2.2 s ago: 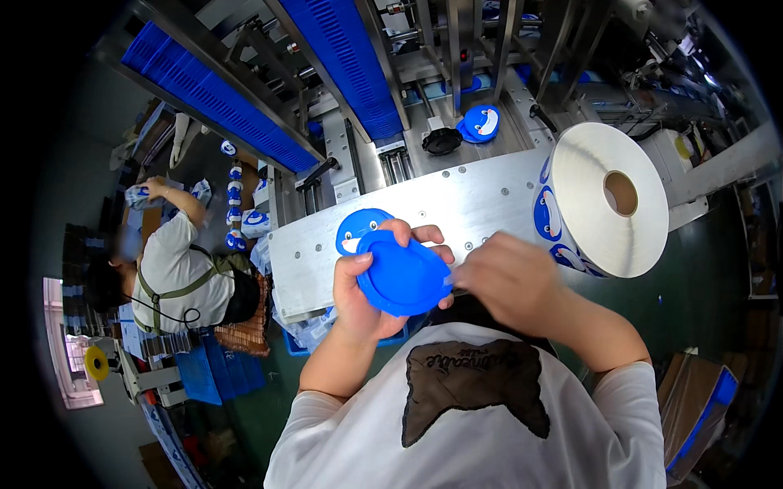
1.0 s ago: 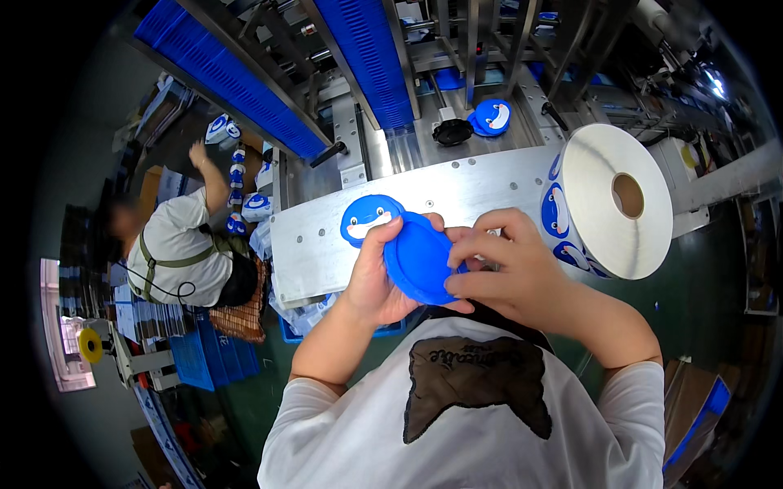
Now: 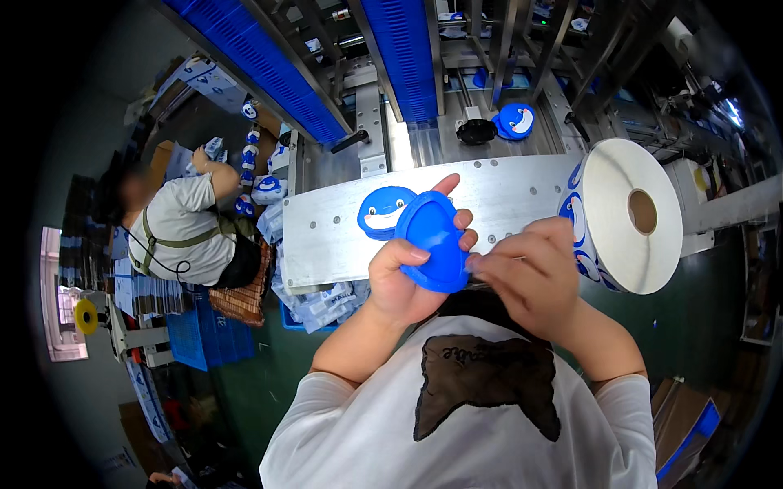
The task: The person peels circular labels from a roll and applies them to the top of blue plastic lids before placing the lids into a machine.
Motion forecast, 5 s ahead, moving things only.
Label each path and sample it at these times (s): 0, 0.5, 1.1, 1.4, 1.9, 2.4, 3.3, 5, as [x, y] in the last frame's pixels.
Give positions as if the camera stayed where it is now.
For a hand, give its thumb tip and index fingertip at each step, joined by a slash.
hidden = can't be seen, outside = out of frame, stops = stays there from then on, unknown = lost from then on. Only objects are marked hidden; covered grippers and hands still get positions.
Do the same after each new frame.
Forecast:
blue oval plastic lid with whale label: [433, 242] [435, 244] [441, 236] [449, 239] [438, 233] [445, 225] [454, 232] [448, 287]
small translucent wad of adhesive: [471, 263] [474, 269] [484, 259] [456, 263] [462, 261] [431, 261] [451, 273] [493, 230]
left hand: [415, 260]/[457, 183] [414, 262]/[463, 189] [419, 248]/[467, 184] [412, 203]/[476, 185] [401, 194]/[467, 178] [406, 194]/[474, 180] [400, 193]/[474, 179] [421, 299]/[499, 257]
right hand: [492, 277]/[482, 269] [498, 277]/[490, 267] [497, 267]/[492, 257] [474, 268]/[467, 256] [474, 271]/[470, 261] [445, 271]/[440, 260] [466, 288]/[460, 275] [512, 238]/[504, 223]

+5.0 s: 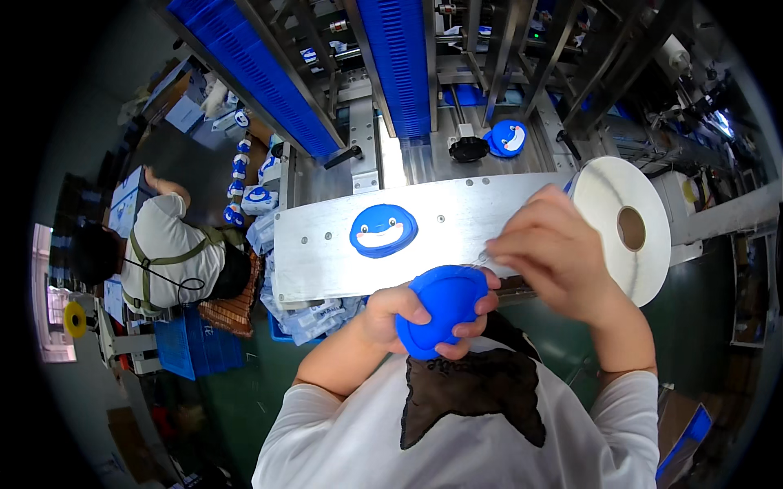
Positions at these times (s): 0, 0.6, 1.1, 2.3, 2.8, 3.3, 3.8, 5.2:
blue oval plastic lid with whale label: [442, 311] [438, 313] [441, 327] [402, 296] [356, 229] [383, 228] stops
blue oval plastic lid with whale label: [508, 137] [508, 137] [508, 137] [508, 137] [508, 137] [508, 137] [517, 137] [511, 258]
small translucent wad of adhesive: [486, 256] [496, 258] [459, 281] [506, 222] hidden hidden hidden [527, 208]
left hand: [416, 322]/[491, 280] [411, 324]/[489, 272] [415, 334]/[482, 289] [359, 249]/[426, 240] [326, 221]/[335, 208] [363, 222]/[352, 215] [509, 157]/[504, 128] [465, 227]/[483, 184]
right hand: [504, 263]/[497, 249] [516, 269]/[510, 259] [488, 295]/[476, 274] [510, 235]/[509, 222] [463, 233]/[457, 233] [413, 222]/[414, 217] [487, 238]/[486, 223] [454, 306]/[552, 205]

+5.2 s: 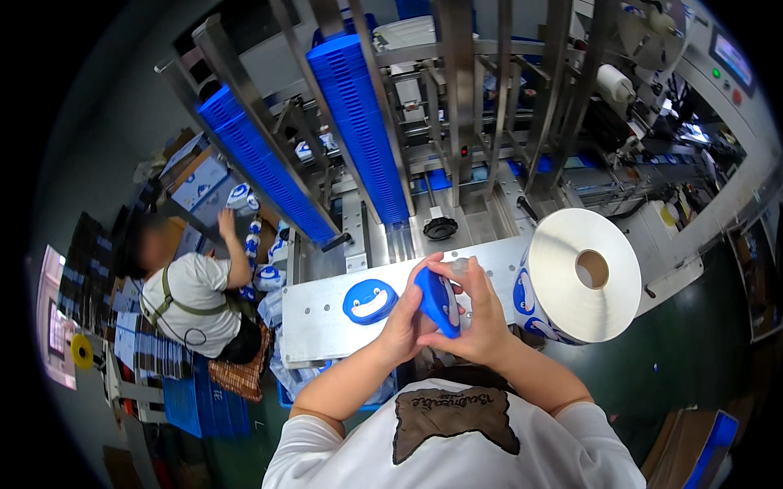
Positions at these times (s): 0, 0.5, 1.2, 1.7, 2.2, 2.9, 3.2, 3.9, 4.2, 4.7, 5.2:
blue oval plastic lid with whale label: [443, 302] [433, 316] [449, 308] [515, 260] [455, 295] [451, 295] [449, 288] stops
blue oval plastic lid with whale label: [432, 302] [423, 319] [405, 339] [212, 327] [452, 340] [455, 342] [454, 340] [375, 324] [377, 324] [394, 335] [396, 345]
small translucent wad of adhesive: [459, 265] [458, 303] [461, 275] [469, 259] [475, 247] [464, 255] [480, 244] [466, 245] [472, 249] [430, 276] [401, 320]
left hand: [413, 285]/[438, 254] [418, 316]/[429, 273] [393, 326]/[433, 323] [211, 340]/[209, 294] [457, 358]/[461, 310] [459, 361]/[458, 310] [458, 362]/[455, 307] [343, 311]/[385, 286] [340, 311]/[387, 287] [341, 308]/[425, 292] [358, 329]/[432, 318]
right hand: [417, 350]/[469, 258] [431, 355]/[469, 286] [480, 292]/[479, 255] [549, 237]/[554, 202] [471, 276]/[474, 247] [468, 280]/[469, 252] [478, 270]/[481, 245] [485, 264]/[468, 244] [530, 247]/[464, 240] [451, 322]/[437, 282] [428, 325]/[408, 310]

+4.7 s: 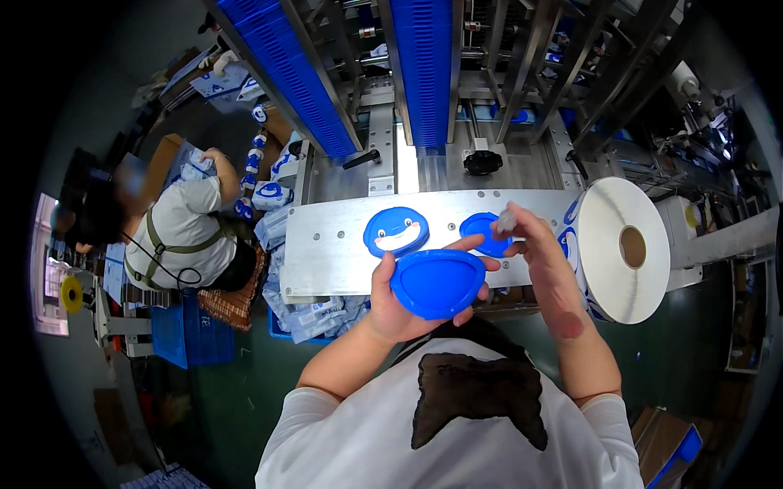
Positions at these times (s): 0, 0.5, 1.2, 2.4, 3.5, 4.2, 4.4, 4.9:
blue oval plastic lid with whale label: [438, 284] [445, 299] [450, 312] [455, 292] [435, 302] [433, 306] [433, 308] [435, 314]
small translucent wad of adhesive: [504, 222] [457, 270] [474, 254] [507, 258] [448, 258] [439, 264] [469, 255] [456, 252]
left hand: [376, 244]/[476, 235] [403, 277]/[485, 269] [420, 247]/[499, 302] [394, 229]/[498, 285] [413, 297]/[478, 257] [411, 298]/[469, 275] [409, 298]/[467, 270] [415, 294]/[474, 280]
right hand: [523, 284]/[510, 231] [486, 279]/[472, 260] [500, 268]/[486, 247] [497, 270]/[499, 254] [468, 289]/[461, 262] [469, 286]/[459, 263] [484, 284]/[479, 256] [476, 274]/[459, 258]

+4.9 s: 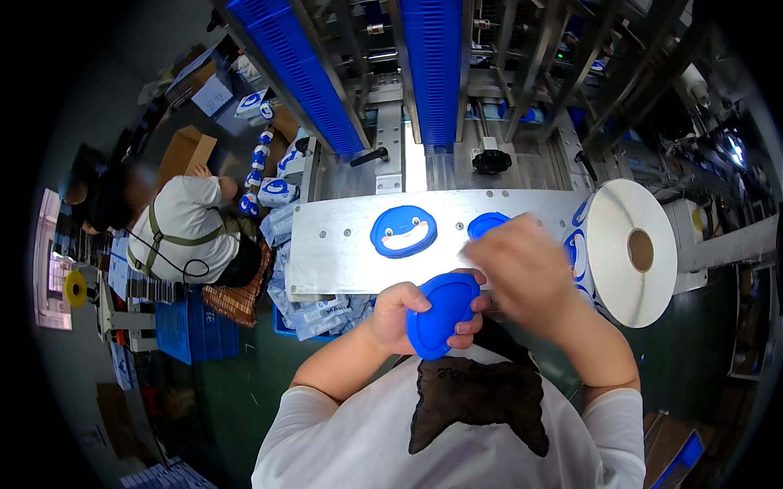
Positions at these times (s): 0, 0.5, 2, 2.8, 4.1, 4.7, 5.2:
blue oval plastic lid with whale label: [442, 315] [442, 308] [426, 245] [438, 270] [443, 279] [440, 280] [431, 275]
small translucent wad of adhesive: [465, 253] hidden [440, 273] [425, 277] [446, 301] [422, 289] [478, 270]
left hand: [422, 295]/[481, 281] [426, 239]/[476, 267] [415, 216]/[408, 216] [429, 229]/[469, 226] [431, 237]/[477, 241] [438, 239]/[478, 243] [418, 237]/[463, 236]
right hand: [485, 275]/[468, 259] [466, 300]/[453, 276] [456, 282]/[454, 271] [445, 285]/[438, 274] [467, 297]/[462, 285] [452, 298]/[440, 284] [482, 289]/[478, 276]

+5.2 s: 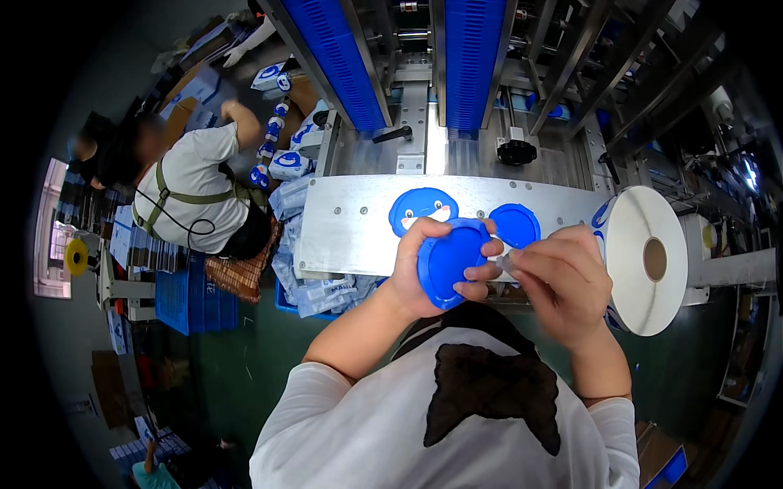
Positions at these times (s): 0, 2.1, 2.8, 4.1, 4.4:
blue oval plastic lid with whale label: [454, 263] [438, 233] [451, 236] [453, 259] [451, 262]
small translucent wad of adhesive: [505, 262] [474, 264] [487, 244] [486, 251] [509, 253]
left hand: [444, 222]/[489, 225] [411, 228]/[447, 184] [415, 250]/[454, 185] [444, 295]/[467, 215] [440, 299]/[465, 219]
right hand: [506, 281]/[505, 268] [484, 281]/[481, 267] [494, 257]/[495, 245] [514, 269]/[507, 258] [526, 263]/[522, 251]

